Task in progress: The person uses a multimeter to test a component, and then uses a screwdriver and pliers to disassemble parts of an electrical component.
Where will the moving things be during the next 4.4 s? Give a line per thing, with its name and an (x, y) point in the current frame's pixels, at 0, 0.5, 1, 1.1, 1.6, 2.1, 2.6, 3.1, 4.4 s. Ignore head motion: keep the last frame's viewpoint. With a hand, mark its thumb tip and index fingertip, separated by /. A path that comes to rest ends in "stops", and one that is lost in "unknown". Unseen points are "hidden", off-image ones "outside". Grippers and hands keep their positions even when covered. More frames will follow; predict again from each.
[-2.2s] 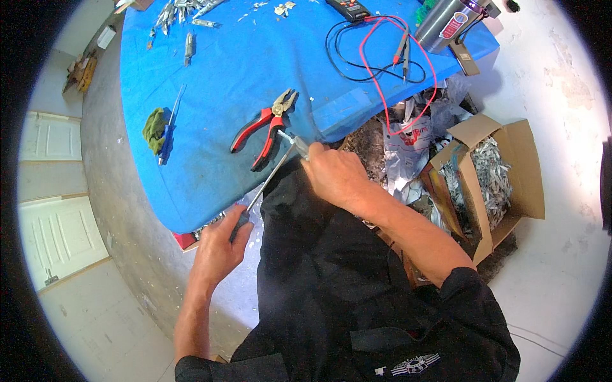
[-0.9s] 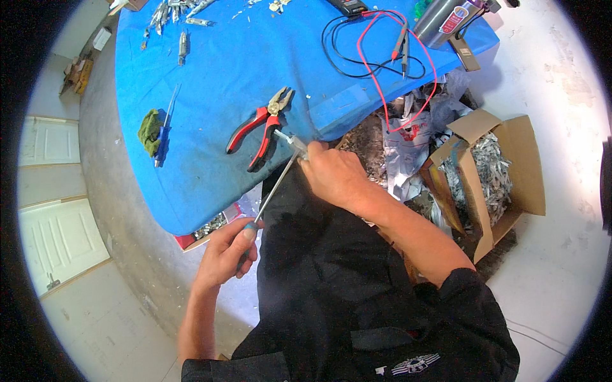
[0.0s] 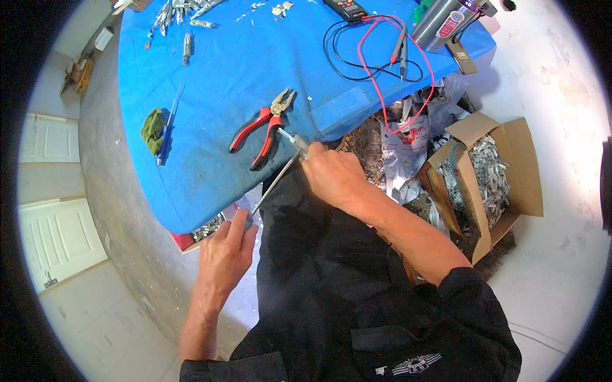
screwdriver with teal and black handle: (257, 206) (261, 208) (257, 201) (259, 203) (262, 218) (264, 210) (261, 206) (258, 230) (271, 255)
small silver metal electrical component: (300, 144) (299, 147) (300, 142) (299, 143) (299, 146) (299, 145) (298, 144) (291, 168) (317, 184)
left hand: (253, 228)/(247, 215) (254, 228)/(255, 220) (254, 220)/(247, 205) (256, 222)/(248, 208) (258, 237)/(261, 229) (261, 229)/(262, 222) (260, 221)/(255, 209) (257, 249)/(251, 235) (268, 282)/(260, 260)
right hand: (305, 163)/(319, 161) (302, 165)/(316, 164) (300, 161)/(314, 163) (298, 160)/(312, 161) (299, 161)/(313, 161) (299, 162)/(313, 161) (297, 162)/(309, 164) (296, 185)/(295, 187) (304, 205)/(313, 186)

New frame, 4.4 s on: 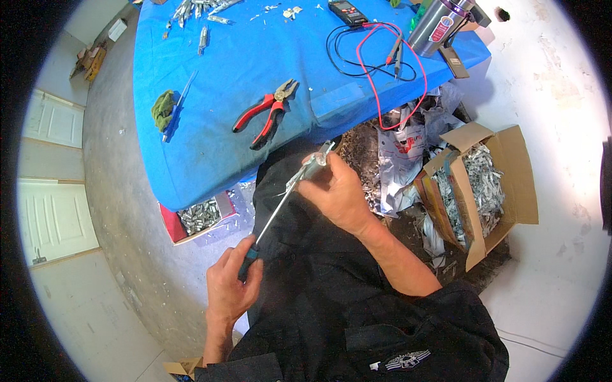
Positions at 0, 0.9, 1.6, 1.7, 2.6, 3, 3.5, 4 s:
screwdriver with teal and black handle: (262, 234) (292, 231) (280, 215) (278, 210) (268, 201) (272, 198) (278, 218) (278, 226)
small silver metal electrical component: (312, 166) (333, 151) (315, 146) (308, 144) (305, 133) (309, 133) (320, 148) (320, 151)
left hand: (257, 262)/(250, 237) (290, 263)/(280, 234) (282, 241)/(272, 219) (280, 236)/(268, 216) (263, 226)/(264, 207) (269, 227)/(263, 204) (276, 249)/(268, 225) (277, 257)/(267, 232)
right hand: (298, 185)/(308, 169) (333, 155)/(322, 164) (317, 142)/(308, 152) (308, 143)/(301, 151) (305, 137)/(303, 157) (310, 139)/(304, 150) (327, 144)/(311, 140) (330, 144)/(311, 140)

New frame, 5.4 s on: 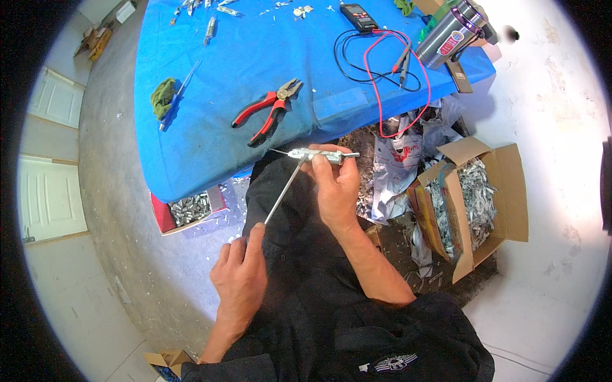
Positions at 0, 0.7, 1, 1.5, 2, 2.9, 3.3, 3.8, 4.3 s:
screwdriver with teal and black handle: (268, 219) (257, 212) (252, 201) (259, 215) (265, 226) (262, 241) (259, 239) stops
small silver metal electrical component: (318, 155) (319, 160) (318, 157) (316, 154) (304, 162) (302, 176) (298, 178) stops
left hand: (255, 251)/(258, 225) (243, 243)/(249, 215) (227, 234)/(241, 205) (250, 246)/(249, 221) (269, 256)/(264, 237) (260, 267)/(262, 248) (259, 261)/(254, 239) (258, 261)/(252, 239) (252, 263)/(247, 242)
right hand: (318, 154)/(319, 148) (316, 160)/(320, 153) (314, 157)/(319, 149) (317, 155)/(320, 146) (303, 171)/(303, 152) (300, 188)/(296, 175) (296, 189)/(301, 181) (295, 188)/(296, 177) (302, 190)/(303, 174)

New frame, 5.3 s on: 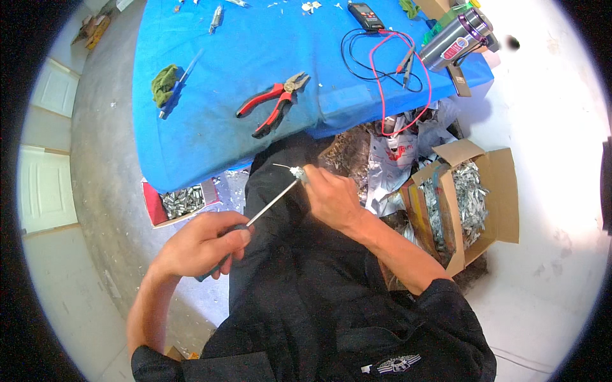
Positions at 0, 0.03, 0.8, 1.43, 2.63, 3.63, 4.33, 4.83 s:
screwdriver with teal and black handle: (249, 224) (250, 222) (262, 238) (264, 243) (257, 241) (261, 239) (267, 240) (255, 240)
small silver metal electrical component: (300, 175) (301, 173) (316, 172) (309, 177) (304, 188) (310, 184) (308, 184) (301, 194)
left hand: (245, 237)/(251, 237) (246, 236)/(252, 236) (260, 257)/(261, 243) (259, 261)/(259, 245) (252, 256)/(249, 244) (255, 256)/(252, 241) (261, 258)/(257, 244) (249, 254)/(244, 245)
right hand: (306, 185)/(306, 168) (307, 185)/(307, 169) (319, 193)/(310, 160) (315, 197)/(301, 167) (311, 202)/(301, 185) (313, 202)/(300, 178) (314, 199)/(303, 183) (313, 208)/(305, 186)

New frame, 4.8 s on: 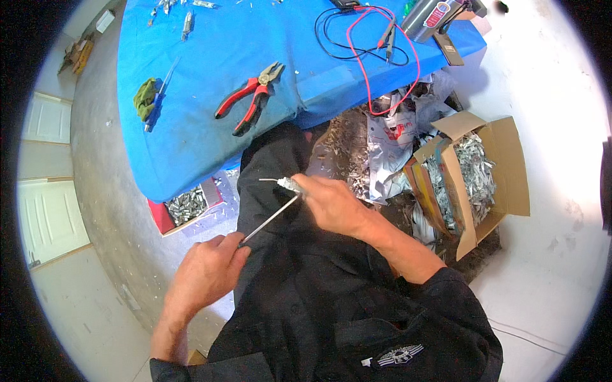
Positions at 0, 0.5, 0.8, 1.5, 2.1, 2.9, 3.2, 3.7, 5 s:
screwdriver with teal and black handle: (247, 239) (248, 236) (233, 223) (255, 190) (248, 169) (177, 114) stops
small silver metal electrical component: (293, 186) (307, 176) (296, 182) (283, 197) (269, 172) (291, 147) (291, 145) (287, 164) (282, 166)
pliers with red and black handles: (253, 93) (253, 93) (253, 93) (253, 93) (253, 93) (253, 93) (255, 91) (271, 144) (248, 204)
left hand: (243, 253)/(238, 244) (244, 252)/(239, 242) (240, 249)/(231, 237) (269, 221)/(257, 210) (265, 199)/(257, 192) (182, 132)/(170, 117) (235, 105)/(227, 92) (251, 163)/(240, 154) (254, 230)/(250, 211)
right hand: (307, 199)/(295, 177) (312, 190)/(304, 171) (304, 195)/(295, 175) (281, 209)/(281, 172) (263, 191)/(266, 184) (285, 153)/(281, 149) (287, 150)/(282, 152) (282, 172)/(273, 157) (273, 190)/(277, 170)

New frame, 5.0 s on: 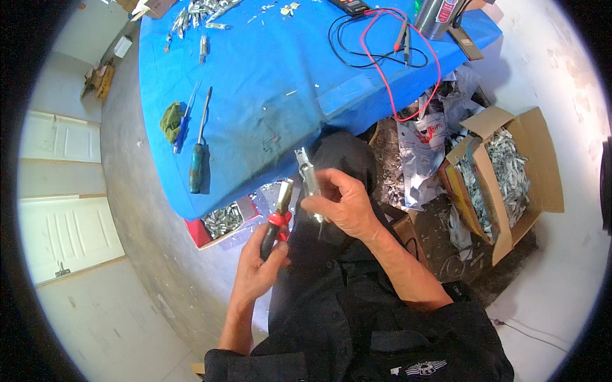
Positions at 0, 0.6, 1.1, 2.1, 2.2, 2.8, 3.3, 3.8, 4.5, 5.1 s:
small silver metal electrical component: (310, 181) (303, 182) (297, 192) (297, 190) (299, 189) (297, 197) (292, 193) (299, 194) stops
pliers with red and black handles: (278, 220) (269, 218) (260, 222) (269, 227) (270, 227) (265, 230) (265, 231) (272, 235) (274, 232) (277, 234)
left hand: (285, 245)/(281, 226) (267, 241)/(263, 223) (255, 242)/(249, 218) (268, 241)/(263, 225) (270, 239)/(265, 225) (269, 243)/(261, 230) (265, 243)/(260, 229) (271, 248)/(268, 234) (273, 245)/(270, 229) (277, 248)/(273, 235)
right hand: (302, 205)/(305, 185) (295, 209)/(303, 185) (297, 210)/(301, 188) (299, 208)/(301, 195) (300, 207)/(302, 196) (298, 212)/(298, 192) (294, 210)/(303, 191) (299, 208)/(308, 200) (298, 206)/(308, 199) (307, 209)/(321, 211)

